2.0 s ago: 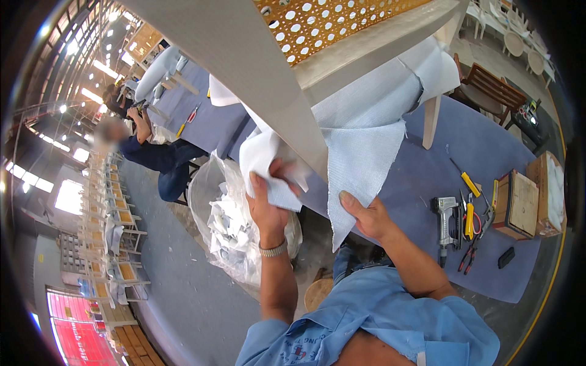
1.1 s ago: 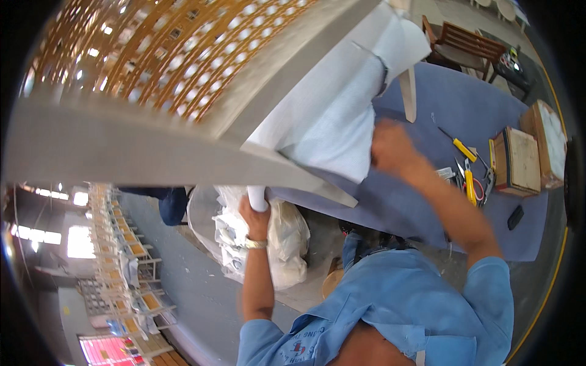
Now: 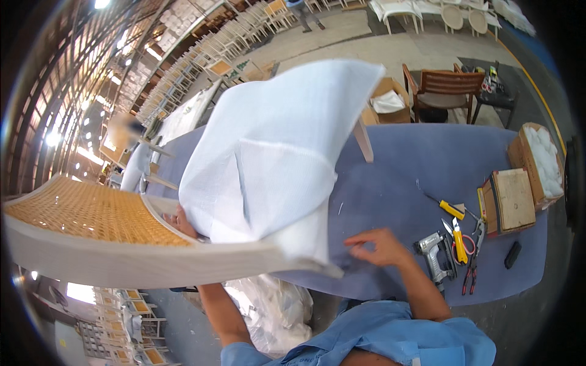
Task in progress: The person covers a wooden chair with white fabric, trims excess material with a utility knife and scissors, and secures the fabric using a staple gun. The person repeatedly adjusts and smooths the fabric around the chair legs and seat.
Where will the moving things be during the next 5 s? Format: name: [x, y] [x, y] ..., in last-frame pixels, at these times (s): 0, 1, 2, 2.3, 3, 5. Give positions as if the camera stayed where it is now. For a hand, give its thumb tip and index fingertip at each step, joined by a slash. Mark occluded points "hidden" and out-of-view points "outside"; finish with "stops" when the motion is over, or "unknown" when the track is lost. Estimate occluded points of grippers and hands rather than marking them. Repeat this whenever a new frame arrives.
wooden chair with cane back: [224, 224] [234, 237] [234, 237] [234, 237] [209, 209] [401, 151]
white seat fabric: [275, 151] [267, 188] [279, 179] [280, 176] [232, 221] [411, 141]
left hand: [181, 207]/[173, 207] [251, 294]/[274, 279] [249, 282]/[244, 274] [310, 303]/[309, 299] [133, 197]/[144, 183] [349, 336]/[364, 330]
right hand: [356, 249]/[351, 243] [342, 251]/[328, 257] [345, 230]/[344, 217] [357, 276]/[363, 275] [222, 263]/[229, 241] [308, 279]/[312, 267]

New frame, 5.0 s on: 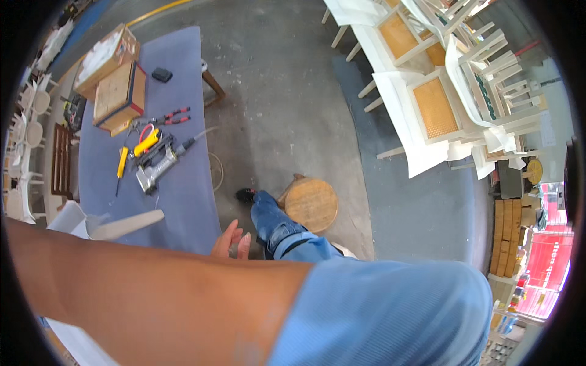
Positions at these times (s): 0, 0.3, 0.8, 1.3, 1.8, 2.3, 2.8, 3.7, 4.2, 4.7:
wooden chair with cane back: [64, 233] [59, 253] [72, 343] [90, 314] [99, 339] [76, 344] [109, 363] [92, 321] [104, 343] [91, 337]
white seat fabric: [69, 220] [72, 226] [103, 316] [129, 330] [95, 334] [112, 348] [98, 345] [94, 314] [102, 322] [101, 319]
red and white scissors: [144, 140] [144, 140] [144, 140] [144, 140] [144, 140] [144, 140] [144, 140] [135, 132] [131, 128] [184, 242]
yellow utility knife: [146, 143] [146, 143] [146, 143] [146, 143] [146, 143] [146, 143] [146, 143] [145, 108] [147, 115] [147, 115]
left hand: [247, 236]/[235, 222] [255, 265]/[242, 254] [227, 344]/[220, 349] outside [199, 362]/[195, 357] [192, 344]/[190, 341] [215, 356]/[206, 356] [192, 315]/[188, 316] [205, 299]/[209, 327] [203, 305]/[196, 308]
right hand: [191, 312]/[184, 307] [172, 328]/[163, 324] unknown

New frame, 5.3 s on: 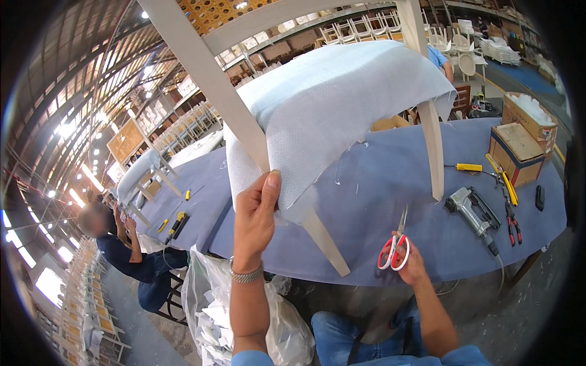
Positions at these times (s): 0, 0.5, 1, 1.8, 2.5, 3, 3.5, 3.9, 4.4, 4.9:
white seat fabric: [325, 105] [318, 115] [312, 118] [304, 119] [311, 111] [265, 150] [270, 139] [262, 143] [251, 164] [251, 164]
red and white scissors: [396, 245] [389, 251] [327, 253] [302, 241] [311, 229] [345, 223] [344, 212] [333, 208] [364, 193] [462, 259]
small white fabric scrap: hidden hidden hidden hidden hidden hidden hidden hidden [411, 238] [178, 317]
left hand: [270, 179]/[280, 176] [258, 190]/[283, 188] [283, 198]/[286, 199] [286, 205]/[293, 209] [281, 197]/[302, 199] [327, 193]/[333, 194] [351, 182]/[351, 177] [350, 177]/[354, 182] [407, 251]/[405, 253] [188, 325]/[181, 326]
right hand: [398, 244]/[394, 234] [388, 255]/[388, 237] [310, 266]/[322, 242] [285, 251]/[310, 226] [297, 241]/[322, 218] [331, 230]/[354, 197] [332, 212]/[347, 183] [321, 201]/[338, 180] [356, 193]/[356, 169] [470, 249]/[465, 242]

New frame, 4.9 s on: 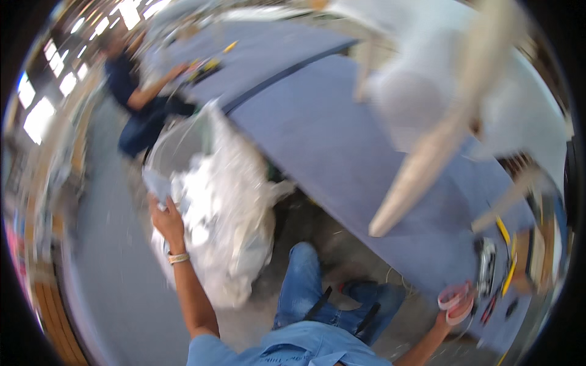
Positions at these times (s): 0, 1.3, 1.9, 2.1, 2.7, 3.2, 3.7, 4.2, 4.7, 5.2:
wooden chair with cane back: [476, 82] [465, 25] [478, 26] stops
white seat fabric: [458, 82] [477, 58] [491, 80] [491, 80] [507, 93] [510, 96] [511, 95] [507, 87] [500, 83] [484, 63]
red and white scissors: [458, 297] [489, 225] [462, 281] [482, 285] [496, 269] [498, 254] [499, 241] [501, 234] [511, 226] [524, 218]
left hand: [165, 199]/[156, 196] [358, 79]/[324, 53] [422, 157]/[410, 126] [497, 158]/[499, 155] [539, 180]/[532, 161] [537, 185]/[532, 170] [528, 199]/[524, 187] [523, 192]/[516, 189] [527, 191]/[516, 192] [529, 191]/[517, 196]
right hand: [467, 295]/[465, 284] [506, 220]/[501, 202] [474, 278]/[477, 262] [488, 277]/[503, 258] [495, 281]/[494, 251] [509, 260]/[491, 230] [516, 246]/[489, 213] [515, 231]/[490, 215] [525, 218]/[495, 217] [537, 211]/[510, 209]

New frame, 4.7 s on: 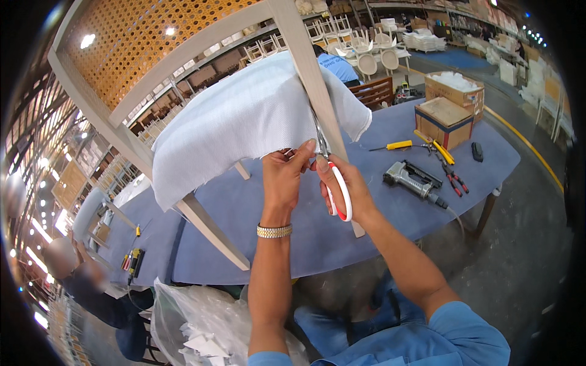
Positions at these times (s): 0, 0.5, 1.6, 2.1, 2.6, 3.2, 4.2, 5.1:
wooden chair with cane back: [220, 96] [220, 96] [220, 96] [220, 96] [230, 110] [227, 107] [277, 67] [277, 67]
white seat fabric: [243, 124] [230, 125] [235, 128] [237, 123] [249, 101] [238, 121] [296, 96] [329, 102]
red and white scissors: [330, 169] [331, 154] [339, 153] [433, 161] [437, 165] [441, 170] stops
small white fabric scrap: hidden hidden hidden [346, 140] [293, 317] hidden hidden hidden
left hand: [313, 144]/[312, 153] [314, 142]/[315, 153] [314, 144]/[315, 151] [335, 142]/[334, 142] [278, 316]/[278, 316] [192, 228]/[205, 220] [217, 225]/[211, 220] [353, 60]/[336, 48]
right hand: [320, 159]/[319, 180] [323, 143]/[322, 163] [327, 139]/[325, 156] [434, 169]/[437, 155] [360, 159]/[363, 151] [354, 160]/[358, 156] [402, 140]/[395, 130] [378, 90]/[372, 85]

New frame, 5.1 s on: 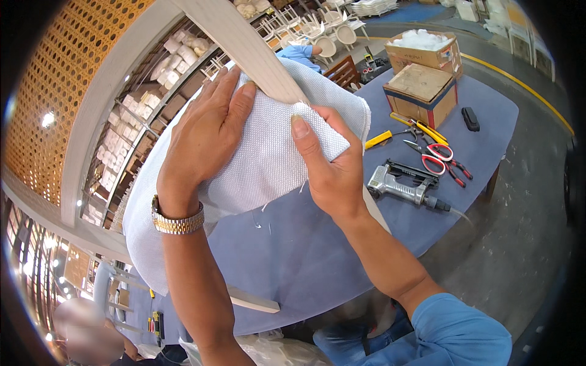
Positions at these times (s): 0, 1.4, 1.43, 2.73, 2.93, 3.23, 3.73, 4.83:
white seat fabric: [252, 151] [232, 161] [233, 162] [218, 155] [221, 152] [222, 158] [241, 151] [245, 154]
left hand: [249, 89]/[232, 72] [275, 130]/[242, 84] [276, 131]/[244, 84] [239, 65]/[247, 56] [242, 62]/[247, 52] [243, 75]/[240, 62] [255, 78]/[245, 61] [260, 124]/[231, 88]
right hand: [298, 124]/[293, 113] [271, 164]/[274, 140] [266, 169]/[274, 140] [271, 167]/[255, 127] [270, 164]/[267, 119] [281, 163]/[274, 134] [290, 155]/[277, 175] [295, 159]/[297, 188]

